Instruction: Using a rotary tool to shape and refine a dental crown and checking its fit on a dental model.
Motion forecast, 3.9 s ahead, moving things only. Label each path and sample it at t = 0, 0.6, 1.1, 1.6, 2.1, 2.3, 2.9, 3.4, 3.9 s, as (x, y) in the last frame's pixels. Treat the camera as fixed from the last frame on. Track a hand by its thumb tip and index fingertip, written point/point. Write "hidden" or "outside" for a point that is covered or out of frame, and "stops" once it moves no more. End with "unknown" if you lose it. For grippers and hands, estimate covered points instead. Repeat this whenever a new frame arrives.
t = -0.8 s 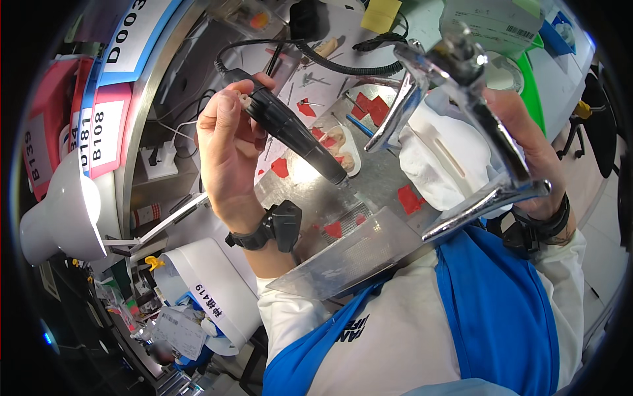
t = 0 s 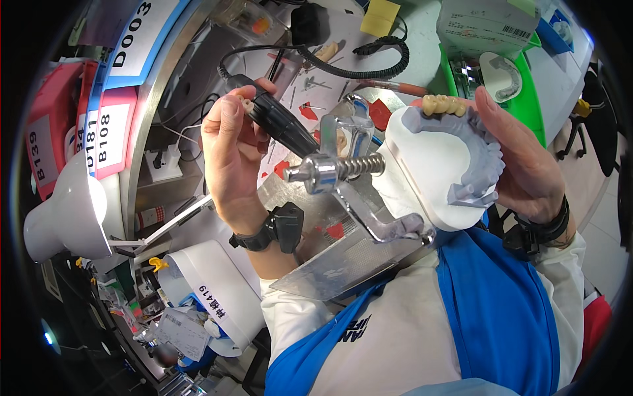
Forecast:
black rotary handpiece: (284, 126) (285, 130) (288, 126) (372, 137) (413, 152) (410, 150) (414, 152) (429, 141) (429, 141)
dental model on metal articulator: (420, 163) (420, 157) (426, 151) (499, 108) (498, 123) (496, 122) (496, 122) (496, 122) (533, 132)
green plastic tray: (509, 94) (509, 94) (509, 94) (509, 94) (509, 94) (509, 94) (509, 94) (509, 94) (509, 119)
small dental crown: (246, 104) (247, 105) (253, 106) (361, 120) hidden hidden hidden hidden hidden
left hand: (226, 101)/(251, 92) (226, 106)/(250, 94) (230, 102)/(258, 92) (354, 110)/(363, 108) (420, 135)/(420, 133) (417, 134)/(414, 134) (418, 141)/(413, 137) (403, 156)/(396, 143) (218, 176)/(213, 155)
right hand: (489, 94)/(433, 102) (484, 99)/(431, 74) (488, 100)/(437, 94) (537, 94)/(511, 76) (516, 111)/(503, 91) (540, 87)/(532, 74) (533, 91)/(538, 93) (526, 102)/(537, 101) (561, 77)/(546, 44)

